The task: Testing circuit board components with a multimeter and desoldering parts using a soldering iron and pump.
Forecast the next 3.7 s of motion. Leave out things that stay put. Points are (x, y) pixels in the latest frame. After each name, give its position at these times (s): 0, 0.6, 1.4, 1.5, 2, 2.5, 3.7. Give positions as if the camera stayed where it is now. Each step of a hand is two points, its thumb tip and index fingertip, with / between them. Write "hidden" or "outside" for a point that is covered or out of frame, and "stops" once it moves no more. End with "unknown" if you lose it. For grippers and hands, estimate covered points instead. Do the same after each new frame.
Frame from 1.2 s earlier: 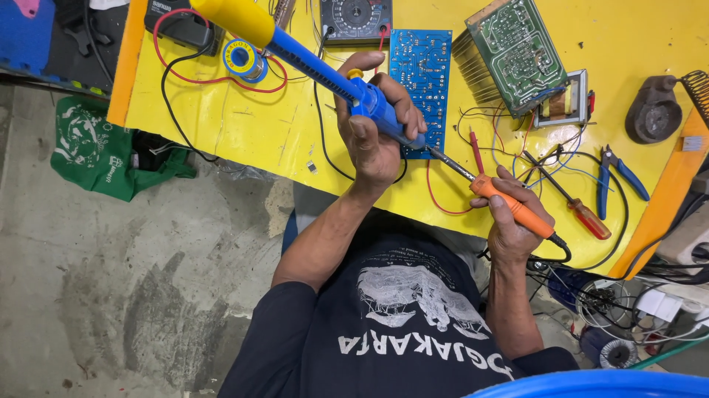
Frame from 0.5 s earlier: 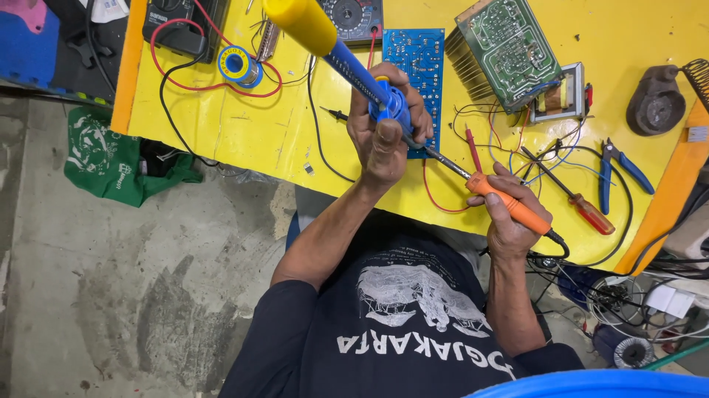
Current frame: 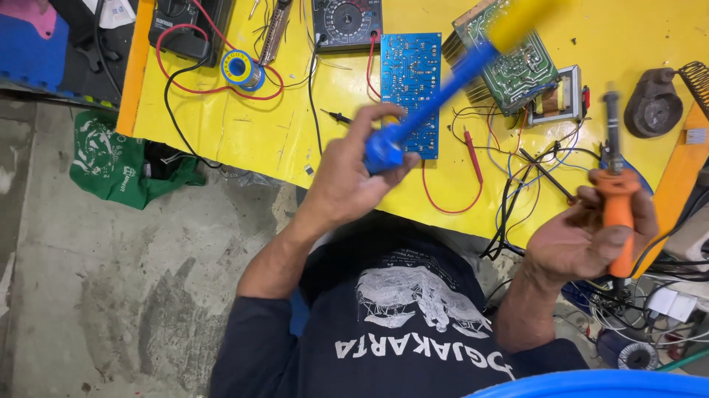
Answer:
blue and yellow desoldering pump: (419, 117) (441, 228) (321, 89) (324, 89) (327, 91) (330, 93) (308, 99)
orange-handled soldering iron: (616, 197) (479, 190) (486, 191) (486, 191) (484, 187) (480, 190) (522, 192)
left hand: (419, 164)/(402, 115) (413, 224)/(430, 205) (336, 121)/(362, 69) (340, 120)/(362, 71) (347, 122)/(362, 72) (352, 124)/(365, 76) (324, 164)/(344, 64)
right hand: (626, 230)/(638, 193) (484, 233)/(488, 186) (494, 197)/(493, 184) (493, 196)/(492, 184) (490, 191)/(490, 178) (485, 196)/(487, 185) (530, 197)/(533, 181)

